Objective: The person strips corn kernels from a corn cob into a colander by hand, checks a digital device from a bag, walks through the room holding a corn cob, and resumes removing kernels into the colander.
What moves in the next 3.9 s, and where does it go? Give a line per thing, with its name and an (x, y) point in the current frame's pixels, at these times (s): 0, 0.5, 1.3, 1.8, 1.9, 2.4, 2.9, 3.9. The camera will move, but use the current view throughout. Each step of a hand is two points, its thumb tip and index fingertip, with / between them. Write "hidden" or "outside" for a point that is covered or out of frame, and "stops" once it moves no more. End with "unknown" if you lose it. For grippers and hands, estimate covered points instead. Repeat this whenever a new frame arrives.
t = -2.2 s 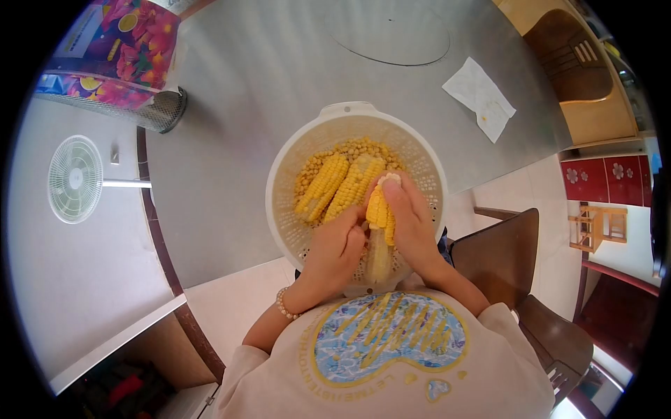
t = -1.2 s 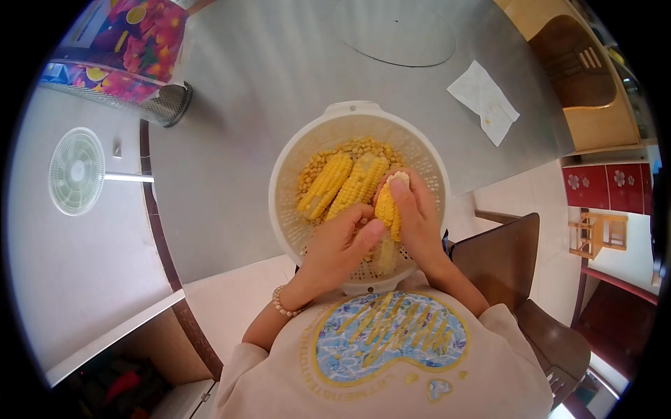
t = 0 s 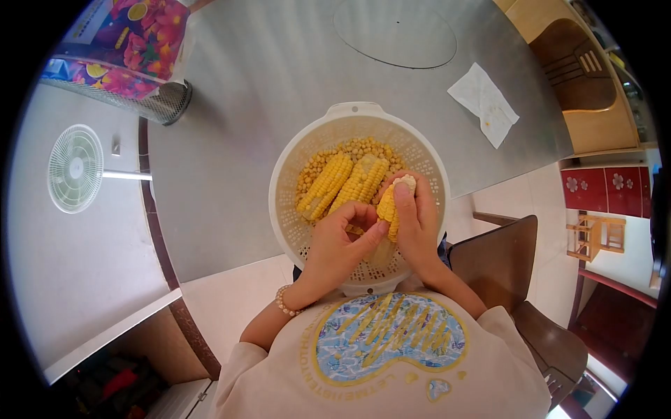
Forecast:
partly stripped yellow corn cob: (389, 219) (384, 218) (388, 209) (391, 218) (392, 218) (372, 207) (377, 211) (370, 207)
left hand: (385, 227)/(376, 221) (377, 227)/(375, 223) (393, 254)/(395, 244) (384, 233)/(373, 205) (386, 238)/(375, 206) (373, 222)/(364, 193) (359, 227)/(359, 204) (368, 219)/(369, 204)
right hand: (396, 187)/(390, 183) (393, 187)/(390, 178) (410, 175)/(402, 164) (402, 172)/(387, 175) (402, 172)/(387, 175) (383, 197)/(366, 177) (390, 196)/(370, 192) (380, 201)/(377, 190)

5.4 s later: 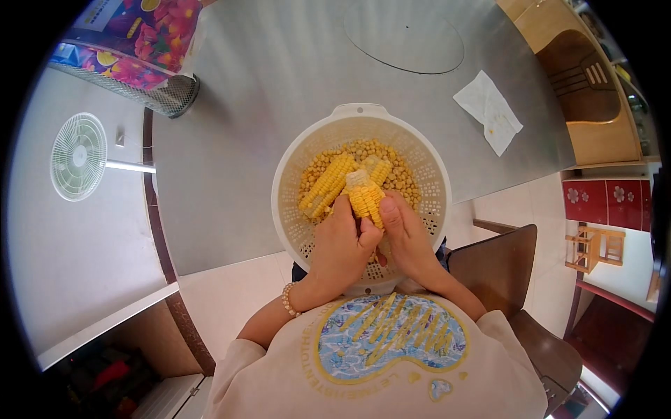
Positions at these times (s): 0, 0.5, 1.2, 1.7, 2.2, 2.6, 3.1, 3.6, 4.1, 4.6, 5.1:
left hand: (369, 220)/(355, 212) (360, 217)/(357, 189) (367, 217)/(363, 200) (354, 219)/(354, 203) (361, 212)/(359, 207) (378, 227)/(369, 207) (372, 226)/(366, 208) (372, 227)/(375, 209) (369, 223)/(367, 208) (364, 219)/(365, 210) (364, 224)/(355, 210)
right hand: (388, 199)/(370, 203) (393, 195)/(371, 202) (394, 194)/(372, 200) (397, 191)/(373, 202) (399, 187)/(370, 197) (387, 195)/(374, 188) (377, 207)/(379, 190) (388, 199)/(382, 186) (378, 204)/(380, 190) (390, 197)/(381, 188) (375, 209)/(377, 194)

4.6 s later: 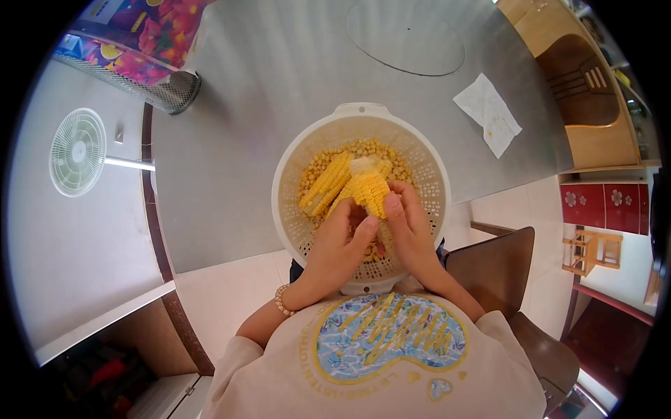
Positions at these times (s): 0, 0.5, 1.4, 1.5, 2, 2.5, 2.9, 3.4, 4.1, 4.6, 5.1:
partly stripped yellow corn cob: (374, 203) (367, 208) (371, 204) (369, 203) (368, 207) (374, 205) (377, 197) (374, 202) (386, 196) (368, 211) (399, 221)
left hand: (365, 217)/(366, 209) (364, 222)/(355, 209) (352, 219)/(355, 199) (356, 217)/(358, 193) (360, 217)/(353, 198) (352, 220)/(357, 206) (371, 221)/(367, 211) (377, 236)/(360, 213) (381, 234)/(361, 202) (364, 253)/(363, 244) (397, 237)/(380, 215)
right hand: (391, 196)/(381, 187) (376, 207)/(377, 193) (385, 204)/(379, 186) (383, 204)/(381, 188) (376, 214)/(380, 192) (395, 199)/(384, 189) (394, 198)/(385, 185) (379, 208)/(378, 188) (395, 178)/(382, 173) (362, 205)/(367, 179) (393, 178)/(383, 170)

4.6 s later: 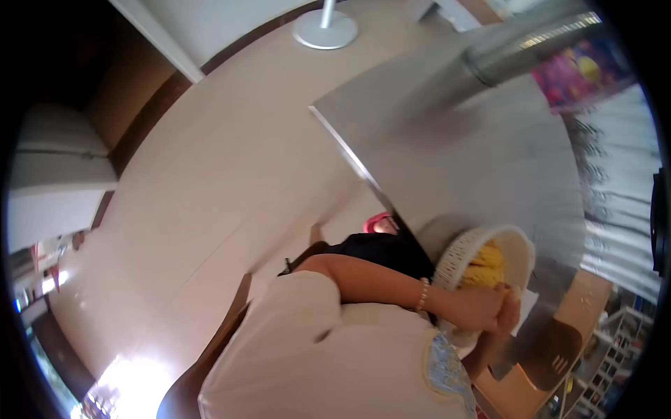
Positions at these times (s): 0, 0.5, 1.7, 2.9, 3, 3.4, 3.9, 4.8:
partly stripped yellow corn cob: (507, 306) (506, 324) (278, 243) hidden hidden (201, 170) (172, 204) outside
left hand: (492, 323)/(483, 313) (507, 332)/(507, 313) (272, 248)/(291, 247) unknown
right hand: (504, 298)/(509, 288) (527, 308)/(521, 297) (348, 251)/(338, 237) unknown

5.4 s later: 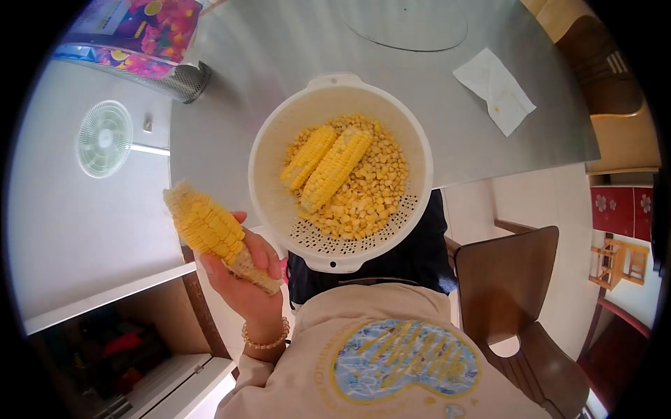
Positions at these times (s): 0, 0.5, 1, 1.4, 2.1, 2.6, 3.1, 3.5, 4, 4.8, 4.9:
partly stripped yellow corn cob: (220, 238) (246, 232) (243, 203) (224, 246) (281, 216) (331, 188) (332, 196) (345, 192) (335, 200) (332, 200) (327, 201)
left hand: (194, 255)/(237, 213) (219, 242)/(269, 209) (211, 211)/(270, 177) (200, 252)/(242, 225) (264, 227)/(300, 210) (318, 204)/(326, 197) (326, 212)/(329, 183) (322, 198)/(335, 186) (316, 208)/(321, 201) (321, 212)/(327, 194) (318, 212)/(325, 196)
right hand: (451, 283)/(451, 282) (437, 274)/(437, 273) (437, 281)/(436, 280) (433, 295)/(432, 295) (467, 272)/(473, 261) (328, 212)/(347, 168) (335, 227)/(349, 173) (342, 220)/(363, 172) (334, 229)/(352, 182) (335, 228)/(351, 177) (330, 233)/(344, 180)

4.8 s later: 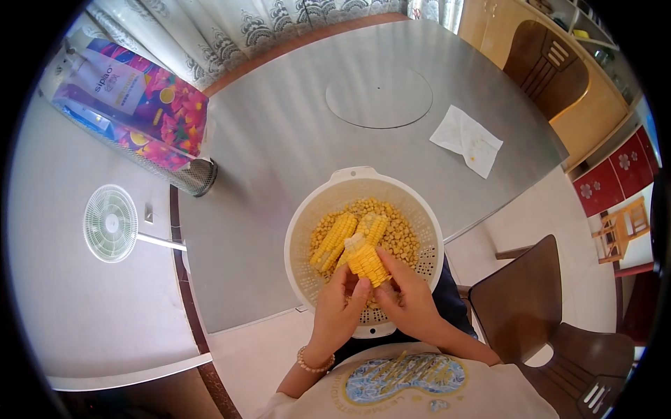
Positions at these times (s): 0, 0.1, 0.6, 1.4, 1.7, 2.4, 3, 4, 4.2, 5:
left hand: (363, 282)/(363, 266) (361, 282)/(361, 269) (350, 282)/(359, 273) (357, 280)/(360, 272) (369, 284)/(366, 269) (361, 287)/(350, 259) (359, 286)/(350, 258) (344, 281)/(344, 260) (354, 281)/(348, 256) (350, 281)/(351, 258)
right hand: (377, 292)/(383, 249) (374, 296)/(379, 251) (380, 294)/(383, 250) (378, 292)/(380, 248) (376, 295)/(381, 247) (371, 303)/(365, 259) (373, 298)/(366, 254) stops

